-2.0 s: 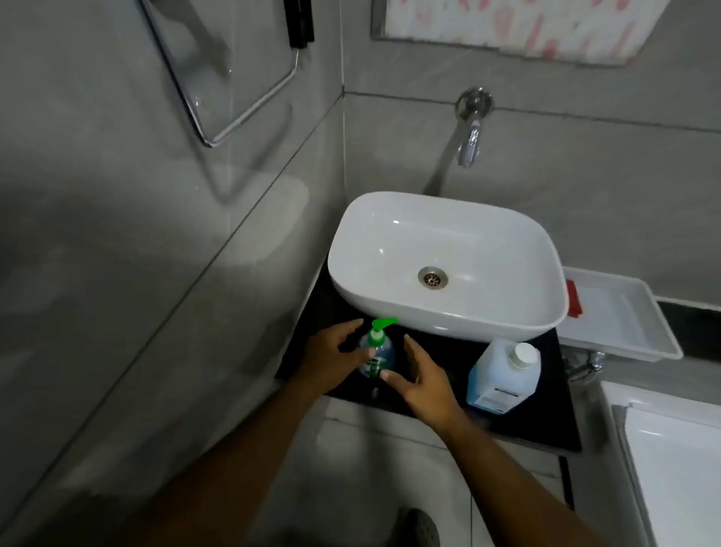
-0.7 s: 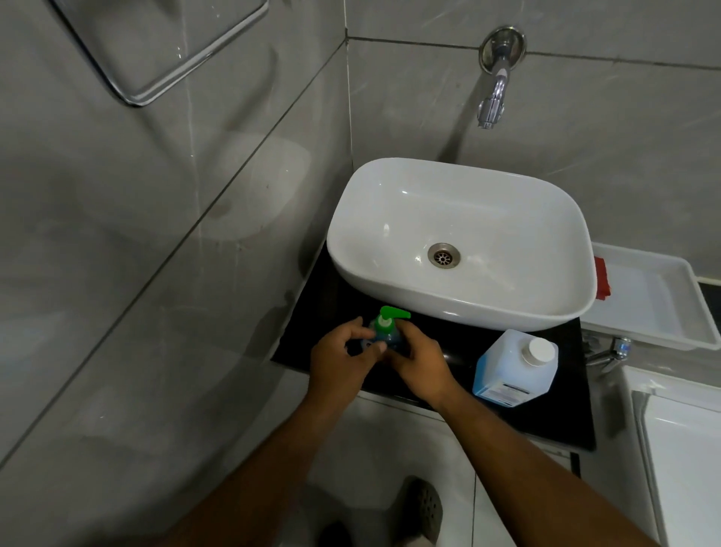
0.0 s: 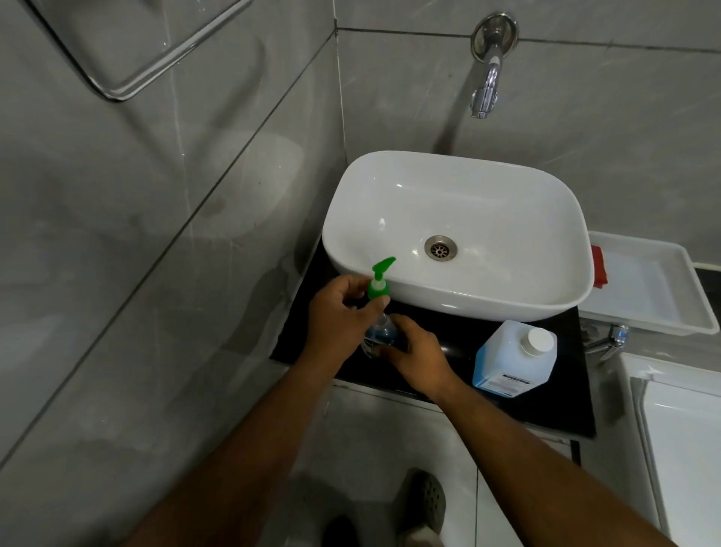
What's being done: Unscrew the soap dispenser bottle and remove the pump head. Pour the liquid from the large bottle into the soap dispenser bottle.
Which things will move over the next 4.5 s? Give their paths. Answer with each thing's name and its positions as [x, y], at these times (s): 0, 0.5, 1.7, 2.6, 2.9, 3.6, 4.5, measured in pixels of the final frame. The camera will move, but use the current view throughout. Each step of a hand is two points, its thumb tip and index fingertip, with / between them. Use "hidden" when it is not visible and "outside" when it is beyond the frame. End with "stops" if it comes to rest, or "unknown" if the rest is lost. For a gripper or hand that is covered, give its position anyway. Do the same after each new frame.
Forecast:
small clear soap dispenser bottle: [380, 336] [377, 334] [387, 337] [414, 343] stops
green pump head with tube: [380, 280] [366, 266] [328, 250] [334, 309] [339, 313] stops
left hand: [388, 297]/[376, 282] [375, 279]/[364, 262] [339, 251]/[332, 253] [336, 307]/[336, 307] [342, 313]/[338, 316] [355, 341]/[355, 340] [526, 352]/[538, 322]
right hand: [375, 347]/[380, 317] [373, 347]/[380, 316] [385, 354]/[390, 323] [408, 356]/[416, 326] [409, 357]/[416, 325] [471, 408]/[483, 394] [508, 378]/[535, 331]

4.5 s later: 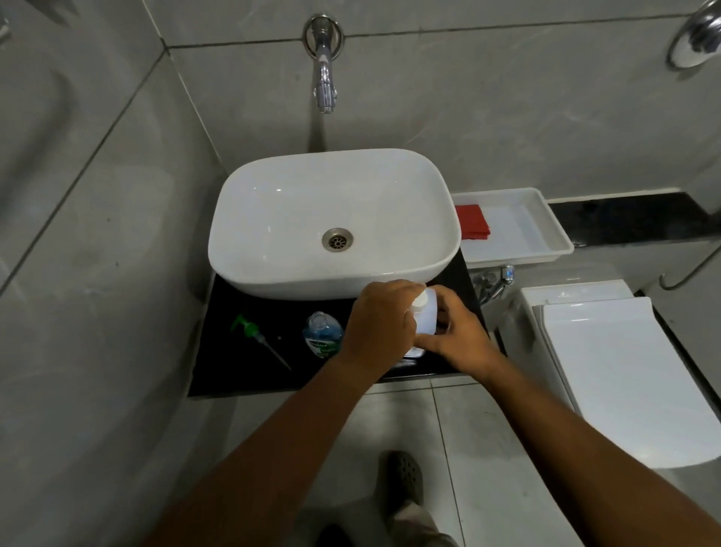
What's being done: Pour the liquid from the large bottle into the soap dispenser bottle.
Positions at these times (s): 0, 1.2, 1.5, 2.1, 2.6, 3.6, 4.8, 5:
large white refill bottle: [421, 321] [421, 319] [425, 317] [452, 314] [454, 313] [374, 315] [365, 308] [364, 308]
white screw cap: [418, 300] [418, 297] [415, 288] [404, 329] [401, 334] hidden [383, 346] [383, 346]
left hand: [410, 310]/[414, 282] [425, 318]/[420, 272] [431, 291]/[408, 274] [407, 335]/[401, 315] [407, 352]/[393, 322] [336, 341]/[324, 310] stops
right hand: [406, 338]/[420, 291] [405, 334]/[422, 288] [402, 338]/[421, 288] [445, 337]/[465, 292] [448, 336]/[466, 288] [367, 339]/[361, 279] [372, 336]/[346, 274] [371, 334]/[344, 274]

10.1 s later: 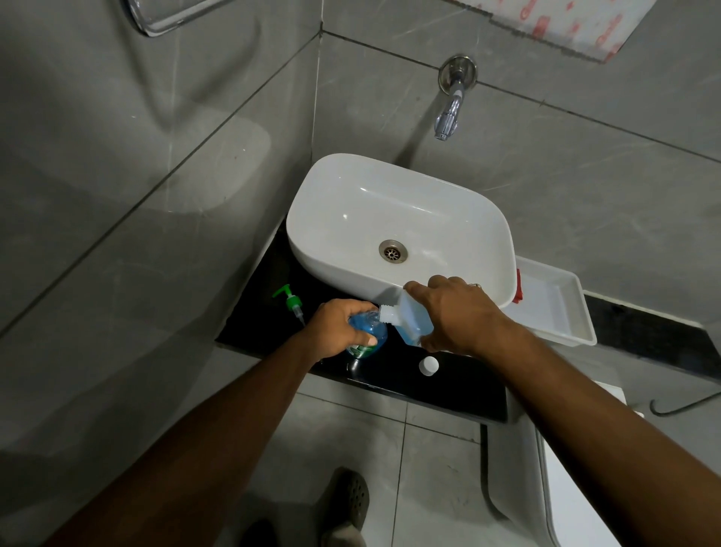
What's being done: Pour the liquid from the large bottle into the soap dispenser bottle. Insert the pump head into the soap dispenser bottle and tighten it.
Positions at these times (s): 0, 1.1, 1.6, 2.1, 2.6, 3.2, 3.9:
large white refill bottle: [415, 319] [414, 318] [418, 326] [481, 359] stops
left hand: [376, 345]/[376, 310] [375, 345]/[376, 310] [375, 346]/[377, 316] [373, 344]/[377, 312] [375, 343]/[379, 312] [374, 345]/[380, 314] [303, 294]/[288, 307]
right hand: [419, 344]/[407, 283] [419, 341]/[405, 281] [418, 348]/[411, 292] [476, 375]/[494, 334] [479, 380]/[495, 336] [397, 366]/[414, 340] [365, 346]/[377, 310]

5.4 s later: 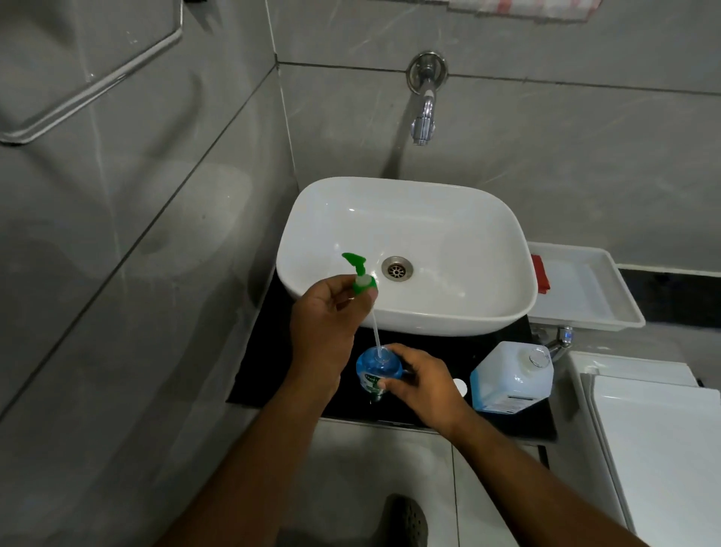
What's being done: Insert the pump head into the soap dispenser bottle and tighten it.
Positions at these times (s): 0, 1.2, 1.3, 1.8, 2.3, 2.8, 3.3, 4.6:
green pump head with tube: [363, 280] [383, 345] [383, 344] [383, 353] [382, 350] [385, 354] [386, 353] [380, 353]
left hand: [373, 289]/[363, 278] [399, 363]/[371, 326] [393, 360]/[371, 326] [387, 368]/[374, 325] [393, 367]/[367, 337] [367, 364]/[350, 347] [396, 369]/[380, 338] [390, 373]/[387, 347]
right hand: [379, 384]/[377, 349] [380, 378]/[380, 347] [379, 379]/[379, 347] [379, 380]/[379, 347] [379, 379]/[379, 347] [380, 381]/[380, 345] [379, 379]/[378, 346] [403, 365]/[384, 323]

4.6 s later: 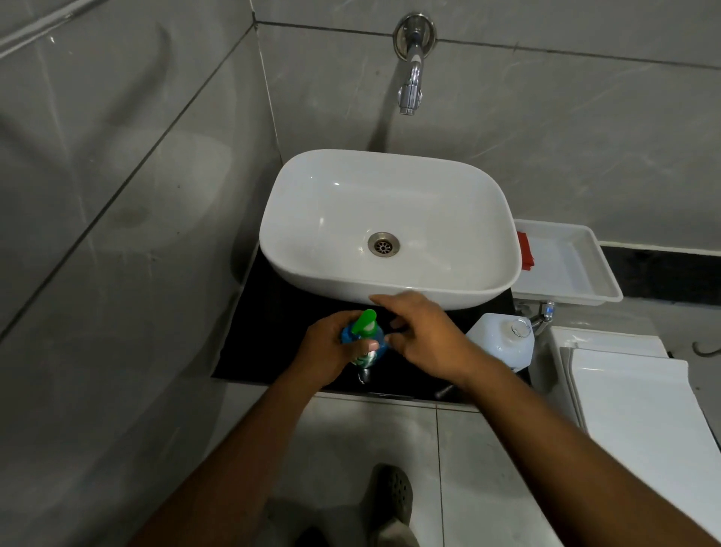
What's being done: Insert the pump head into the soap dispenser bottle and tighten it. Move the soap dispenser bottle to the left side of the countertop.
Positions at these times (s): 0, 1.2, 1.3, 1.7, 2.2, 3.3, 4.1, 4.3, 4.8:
small clear soap dispenser bottle: [364, 344] [338, 342] [310, 337] [220, 336] [220, 334] [266, 333] stops
green pump head with tube: [365, 325] [341, 322] [307, 317] [207, 316] [207, 312] [239, 311] stops
white screw cap: [443, 360] [443, 360] [443, 360] [443, 360] [443, 360] [438, 350] [509, 323] [509, 320] [513, 326]
left hand: [375, 345]/[373, 320] [324, 367]/[337, 324] [302, 362]/[312, 317] [239, 373]/[225, 323] [240, 369]/[219, 340] [451, 357]/[443, 339] [528, 341]/[517, 293] [545, 325]/[499, 298] [538, 342]/[526, 291]
right hand: [388, 338]/[369, 296] [353, 354]/[352, 324] [329, 348]/[325, 319] [255, 336]/[243, 322] [255, 344]/[255, 307] [489, 368]/[508, 316] [490, 361]/[506, 312] stops

